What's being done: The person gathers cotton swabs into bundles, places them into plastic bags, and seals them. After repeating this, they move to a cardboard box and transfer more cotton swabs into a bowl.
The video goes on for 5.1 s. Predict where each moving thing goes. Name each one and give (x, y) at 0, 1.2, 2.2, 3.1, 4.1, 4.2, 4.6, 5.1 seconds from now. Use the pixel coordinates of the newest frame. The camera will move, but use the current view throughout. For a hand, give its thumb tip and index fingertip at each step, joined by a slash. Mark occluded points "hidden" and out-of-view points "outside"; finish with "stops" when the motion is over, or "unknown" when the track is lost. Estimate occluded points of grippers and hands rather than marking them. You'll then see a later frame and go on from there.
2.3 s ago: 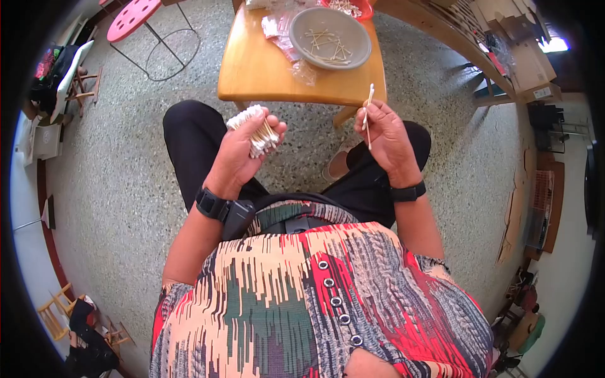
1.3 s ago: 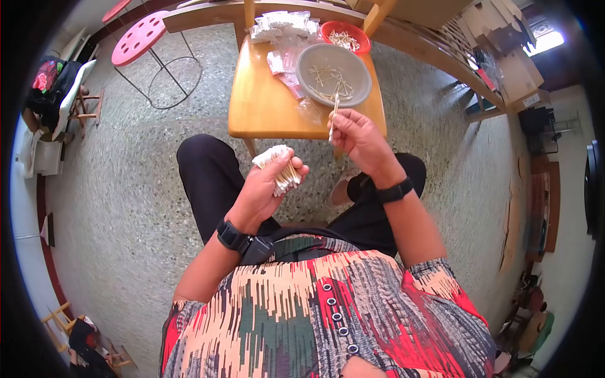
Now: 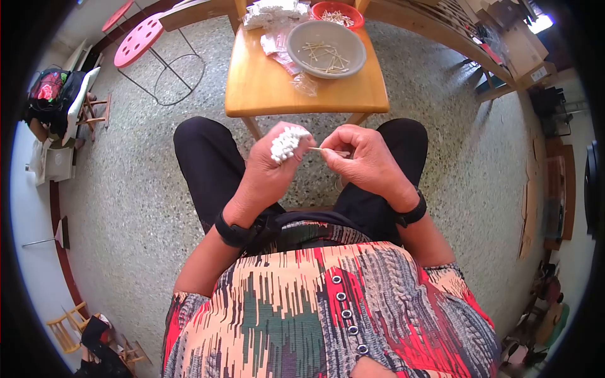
bundle of cotton swabs: (287, 146) (303, 164) (292, 163) (310, 184) (295, 164) (285, 153) (275, 142) (272, 145)
left hand: (306, 143)/(309, 139) (320, 155)/(327, 158) (298, 146)/(310, 144) (328, 179)/(335, 168) (314, 162)/(320, 158) (288, 142)/(298, 138) (277, 131)/(285, 129) (279, 135)/(289, 134)
right hand: (324, 153)/(327, 155) (328, 143)/(323, 144) (315, 195)/(320, 126) (312, 210)/(292, 157) (347, 160)/(331, 144) (347, 142)/(342, 132) (340, 60)/(341, 58) (320, 60)/(323, 61)

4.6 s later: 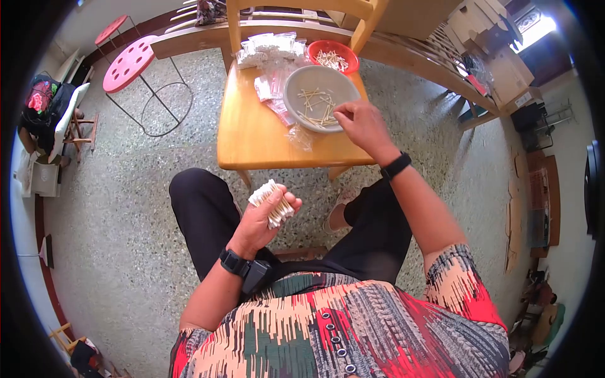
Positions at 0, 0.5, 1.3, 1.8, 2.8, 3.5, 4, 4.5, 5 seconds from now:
bundle of cotton swabs: (273, 203) (271, 207) (270, 209) (269, 211) (272, 220) (293, 233) (304, 238) stops
a few wooden cotton swabs: hidden hidden hidden (332, 101) (319, 231) (325, 236) (336, 240) (328, 234) hidden
right hand: (338, 115)/(338, 112) (314, 108)/(318, 109) (340, 108)/(343, 109) (332, 113)/(331, 122) (321, 246)/(316, 251) (328, 247)/(323, 251) (341, 233)/(338, 230) (328, 226)/(328, 220) (318, 267)/(317, 214)

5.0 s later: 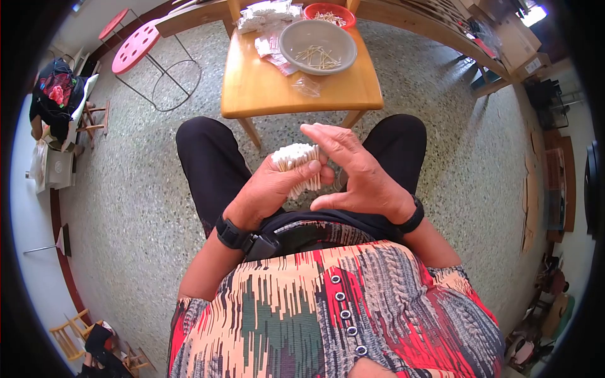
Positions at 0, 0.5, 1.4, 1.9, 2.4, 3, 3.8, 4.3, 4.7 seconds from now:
bundle of cotton swabs: (300, 168) (302, 178) (274, 159) (272, 159) (257, 148) (288, 161) (283, 159) (286, 164) (293, 170)
a few wooden cotton swabs: hidden hidden hidden (327, 50) (307, 110) (309, 131) (314, 162) (327, 164) (323, 168)
left hand: (315, 164)/(325, 162) (317, 170)/(327, 168) (283, 151)/(292, 153) (282, 151)/(291, 152) (265, 138)/(277, 135) (313, 162)/(318, 153) (308, 157)/(314, 148) (308, 165)/(311, 158) (316, 171)/(322, 172)
right hand: (313, 198)/(307, 134) (313, 201)/(296, 153) (325, 61)/(331, 61) (328, 60)/(334, 60) (307, 122)/(304, 126) (317, 170)/(317, 169) (313, 174)/(314, 175) (335, 172)/(336, 170) (328, 157)/(327, 157)

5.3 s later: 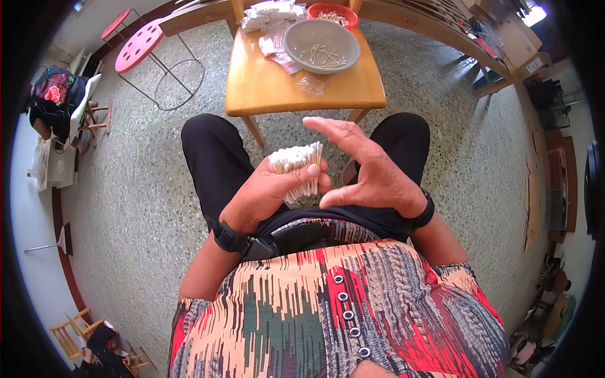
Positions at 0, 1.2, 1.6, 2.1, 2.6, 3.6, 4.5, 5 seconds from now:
bundle of cotton swabs: (299, 170) (310, 171) (322, 183) (322, 189) (337, 173) (340, 171) (343, 174) (343, 177)
left hand: (314, 167)/(323, 166) (324, 173)/(337, 159) (342, 195)/(348, 181) (321, 156)/(341, 162) (328, 208)/(318, 128) (329, 201)/(341, 143) (327, 210)/(332, 144) (321, 208)/(335, 150)
right hand: (322, 197)/(312, 124) (304, 202)/(296, 179) (310, 213)/(300, 195) (307, 199)/(298, 209) (322, 169)/(305, 175) (328, 167)/(312, 166) (331, 177)/(316, 173) (329, 179)/(314, 174)

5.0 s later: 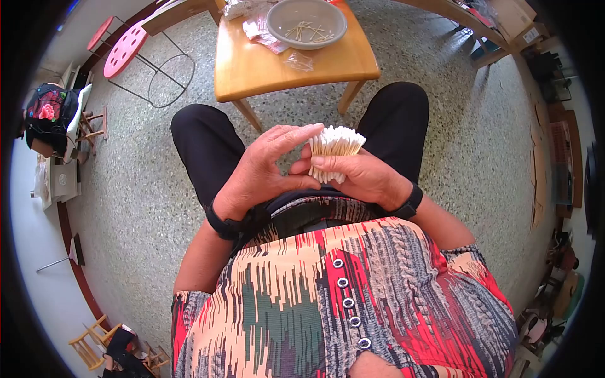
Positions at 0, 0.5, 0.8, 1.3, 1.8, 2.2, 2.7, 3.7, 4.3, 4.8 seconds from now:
bundle of cotton swabs: (334, 154) (334, 150) (328, 157) (328, 156) (327, 157) (328, 151) (328, 152) (317, 177) (317, 188) (322, 167)
left hand: (314, 189)/(321, 127) (327, 185)/(322, 125) (328, 187)/(338, 117) (327, 186)/(337, 127) (326, 187)/(333, 125) (318, 183)/(321, 119) (320, 180)/(327, 117) (334, 175)/(346, 139) (325, 182)/(337, 161) (330, 201)/(339, 131)
right hand: (318, 158)/(302, 154) (318, 155)/(302, 149) (307, 160)/(295, 152) (307, 164)/(296, 151) (304, 163)/(295, 155) (310, 152)/(296, 149) (310, 154)/(298, 147) (300, 199)/(294, 200) (301, 210)/(301, 210) (299, 171)/(292, 167)

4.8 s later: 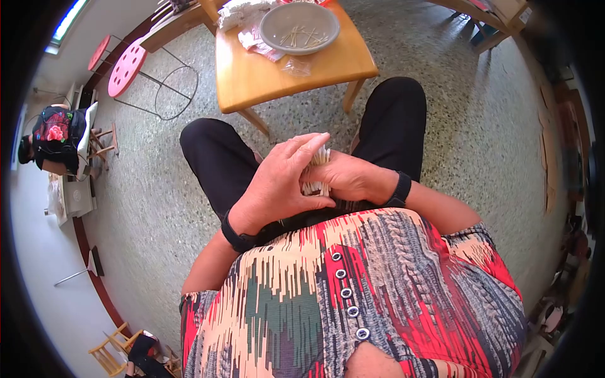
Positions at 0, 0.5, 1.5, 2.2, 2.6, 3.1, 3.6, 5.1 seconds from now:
bundle of cotton swabs: (317, 171) (313, 164) (330, 146) (330, 145) (340, 143) (340, 141) (352, 133) (334, 148)
small clear plastic bag: (297, 67) (297, 67) (300, 75) (333, 102) (331, 100) (320, 115) (327, 112) (314, 131)
left hand: (327, 202)/(329, 135) (325, 191)/(332, 134) (293, 85)/(291, 80) (314, 127)/(317, 122) (326, 143)/(332, 135) (308, 123)/(304, 123) (323, 135)/(319, 134) (340, 150)/(335, 148)
right hand: (295, 176)/(289, 173) (293, 179)/(280, 163) (313, 148)/(312, 151) (313, 159)/(315, 163) (323, 159)/(324, 163) (323, 151)/(325, 157) (332, 135)/(332, 139) (339, 149)/(342, 144)

